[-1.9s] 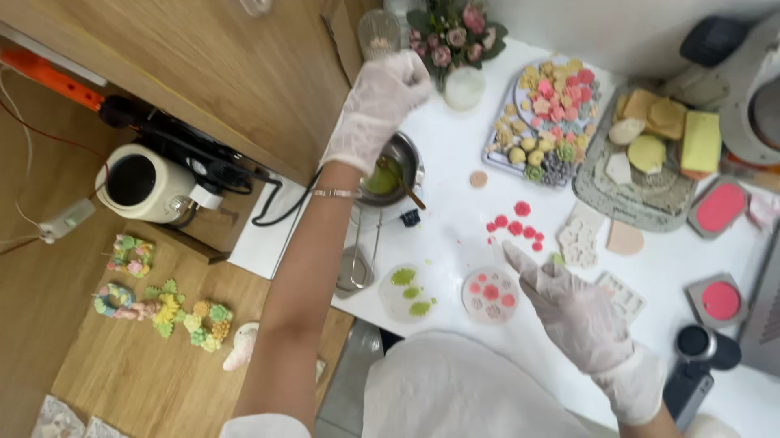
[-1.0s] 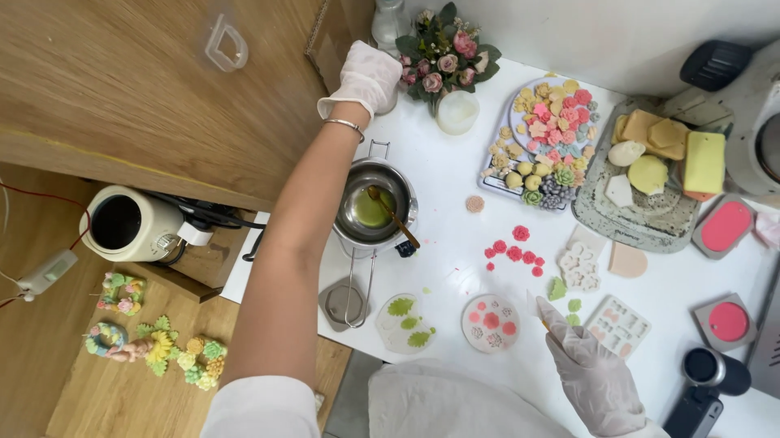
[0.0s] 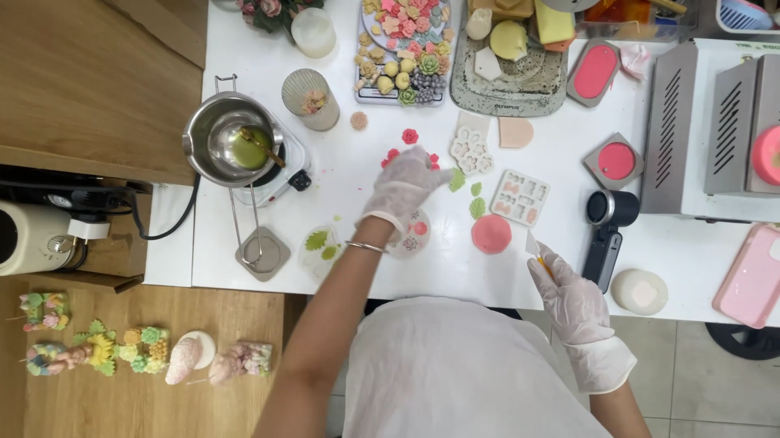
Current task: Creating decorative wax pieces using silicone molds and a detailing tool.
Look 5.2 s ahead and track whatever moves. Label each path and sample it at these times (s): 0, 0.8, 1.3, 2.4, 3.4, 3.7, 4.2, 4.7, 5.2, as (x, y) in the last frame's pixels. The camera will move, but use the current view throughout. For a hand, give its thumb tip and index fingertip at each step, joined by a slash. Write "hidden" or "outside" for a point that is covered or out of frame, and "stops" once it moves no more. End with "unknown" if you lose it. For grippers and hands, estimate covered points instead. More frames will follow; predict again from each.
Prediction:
ribbed glass cup with wax scraps: (311, 100) (311, 100) (298, 115) hidden (275, 183) stops
yellow-handled detailing tool: (541, 260) (470, 174) (313, 93) (336, 201) (350, 207) (348, 208) (356, 216) (357, 223) (352, 216)
broad green wax leaf: (456, 180) (423, 230) (295, 321) (292, 206) (302, 197) (304, 198) (306, 204) (308, 209) (306, 198)
left hand: (451, 175)/(426, 163) (425, 231)/(413, 215) (276, 318)/(284, 303) (282, 222)/(276, 194) (289, 214)/(291, 183) (291, 215)/(294, 184) (293, 221)/(298, 188) (291, 224)/(300, 190) (291, 213)/(296, 184)
right hand: (534, 270)/(543, 248) (448, 178)/(443, 166) (308, 106)/(310, 105) (340, 207)/(333, 182) (353, 216)/(342, 201) (351, 219)/(340, 200) (364, 224)/(353, 211) (363, 233)/(353, 217) (360, 228)/(349, 209)

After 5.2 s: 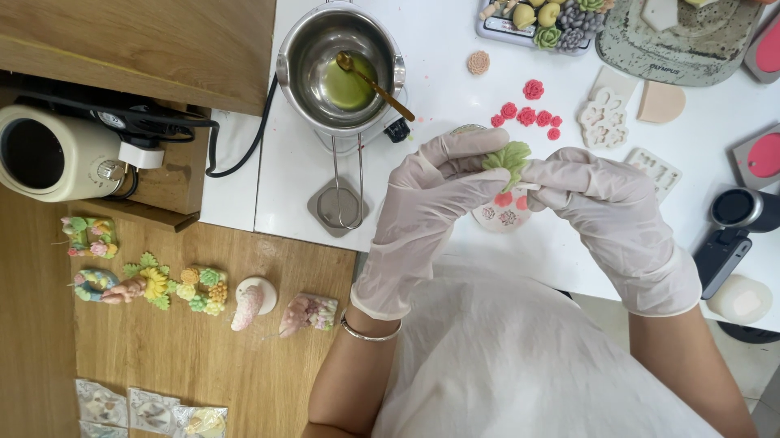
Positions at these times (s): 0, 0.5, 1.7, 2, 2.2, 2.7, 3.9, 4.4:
yellow-handled detailing tool: (533, 186) (532, 187) (547, 175) stops
broad green wax leaf: (508, 162) (509, 164) (503, 154) (507, 164) (510, 169) (513, 175) stops
left hand: (498, 182)/(500, 142) (497, 183)/(497, 142) (499, 179)/(490, 146) (504, 190)/(493, 145) (506, 193)/(501, 136) (506, 195)/(517, 153) stops
right hand: (540, 203)/(532, 177) (536, 201)/(527, 181) (555, 187)/(538, 153) (560, 183)/(541, 152) (552, 187)/(540, 160) (553, 185)/(546, 162) (553, 191)/(550, 167) (550, 190)/(549, 168)

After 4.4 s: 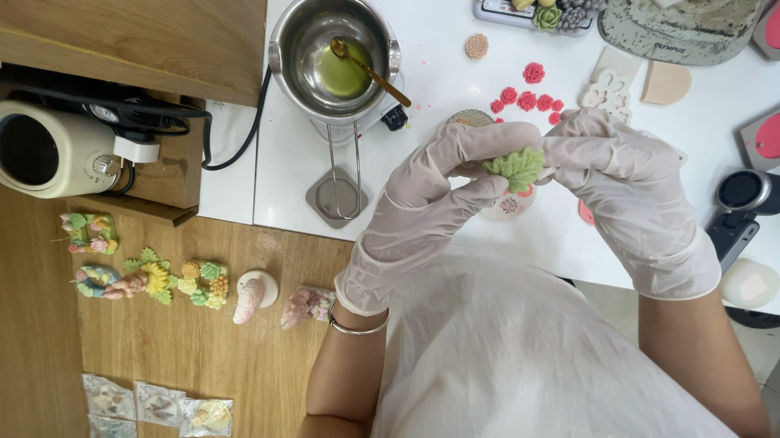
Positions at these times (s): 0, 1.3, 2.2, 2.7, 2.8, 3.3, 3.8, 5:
yellow-handled detailing tool: (547, 170) hidden hidden hidden hidden (549, 149) (546, 157) (537, 178)
broad green wax leaf: (517, 168) (525, 170) (515, 170) (511, 163) (508, 162) (510, 167) (507, 175) (513, 192)
left hand: (505, 190)/(514, 148) (514, 194)/(522, 151) (504, 191)/(517, 145) (501, 188)/(513, 138) (500, 185)/(510, 137) (490, 185)/(497, 143) (510, 198)/(506, 141) (518, 204)/(519, 152)
right hand: (551, 180)/(549, 158) (545, 172)/(547, 144) (539, 177)/(536, 158) (542, 173)/(541, 150) (539, 175)/(537, 152) (555, 158)/(540, 133) (547, 170)/(536, 141) (537, 189)/(536, 170)

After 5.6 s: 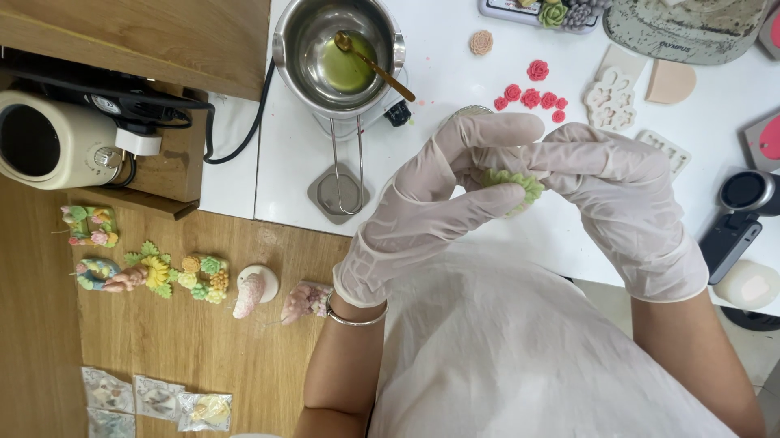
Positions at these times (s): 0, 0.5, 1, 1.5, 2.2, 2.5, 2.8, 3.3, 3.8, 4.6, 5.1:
yellow-handled detailing tool: (539, 174) (540, 175) (543, 183) (543, 187) (515, 153) (541, 159) (610, 175) (629, 174) (607, 177) (573, 182) hidden
broad green wax leaf: (514, 186) (514, 188) (516, 195) (518, 199) (486, 161) (487, 170) (516, 188) (543, 150) (525, 144) (546, 167) (551, 176)
left hand: (519, 197)/(520, 141) (523, 198)/(532, 140) (519, 207)/(532, 147) (521, 218)/(539, 151) (490, 173)/(498, 119) (495, 196)/(497, 121) (523, 216)/(543, 107) (537, 179)/(535, 135) (505, 131)/(523, 138) (537, 156)/(548, 161) (558, 168)/(553, 174)
right hand: (539, 185)/(535, 158) (542, 184)/(537, 160) (556, 191)/(545, 169) (559, 192)/(548, 166) (517, 154)/(510, 149) (536, 165)/(544, 146) (564, 183)/(548, 150) (564, 170)/(565, 160) (645, 151)/(624, 142) (565, 192)/(574, 154) (567, 202)/(577, 175)

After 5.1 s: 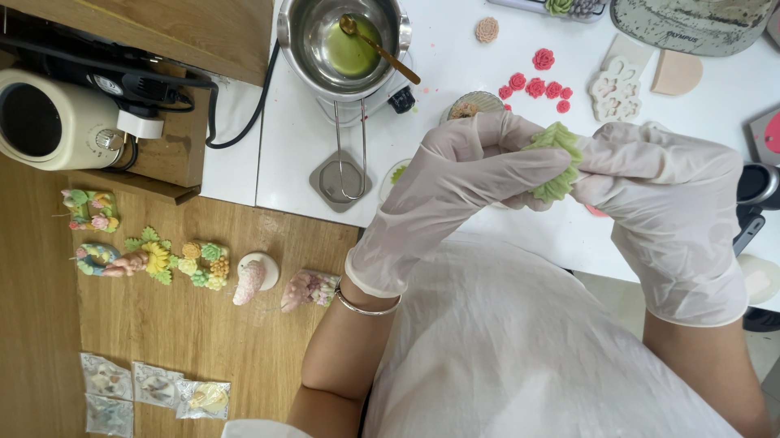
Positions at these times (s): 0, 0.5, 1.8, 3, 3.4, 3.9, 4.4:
yellow-handled detailing tool: hidden hidden hidden hidden hidden (505, 133) (561, 155)
broad green wax leaf: (556, 161) (556, 152) (544, 158) (548, 147) (543, 146) (467, 114) (525, 134)
left hand: (563, 151)/(558, 160) (557, 138)/(557, 153) (551, 151)/(545, 159) (558, 147)/(536, 146) (538, 147)/(533, 142) (476, 127)/(457, 118) (517, 145)/(523, 135)
right hand: (572, 190)/(582, 163) (569, 176)/(574, 152) (570, 179)/(572, 158) (562, 164)/(568, 133) (562, 156)/(559, 134) (502, 127)/(508, 130) (559, 159)/(554, 134)

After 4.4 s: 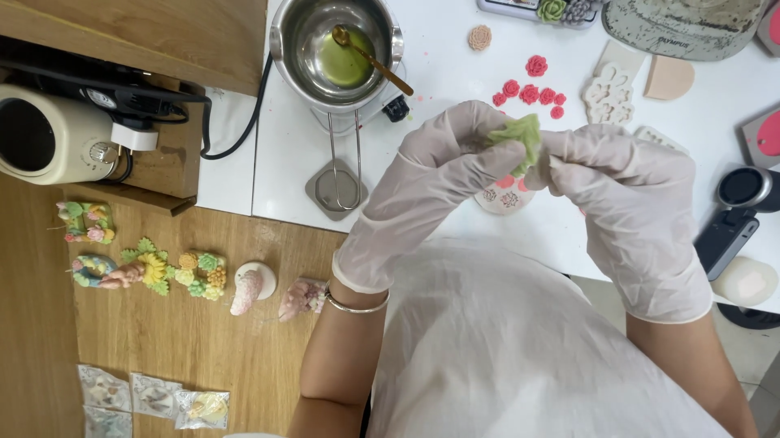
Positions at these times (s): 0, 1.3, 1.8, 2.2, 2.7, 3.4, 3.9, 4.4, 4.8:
yellow-handled detailing tool: (555, 162) hidden hidden (555, 172) (538, 188) (701, 230) (683, 200) (701, 207) (683, 186)
broad green wax leaf: (519, 142) (556, 162) (539, 140) (497, 142) (510, 141) (595, 158) (591, 146) hidden hidden
oval green wax leaf: (602, 159) (602, 159) (602, 159) (602, 159) (602, 159) (602, 159) (620, 150) (646, 144) (568, 118)
left hand: (511, 154)/(517, 143) (556, 189)/(552, 180) (542, 168)/(536, 142) (519, 170)/(499, 92) (500, 164)/(490, 142) (599, 162)/(590, 160) (578, 161)/(561, 143) (631, 167)/(606, 138) (572, 138)/(566, 103)
right hand: (553, 166)/(547, 142) (573, 184)/(577, 169) (572, 125)/(555, 120) (519, 142)/(514, 146) (532, 131)/(527, 150) (686, 185)/(673, 186) (612, 158)/(633, 149) (677, 149)/(672, 148) (672, 130)/(626, 135)

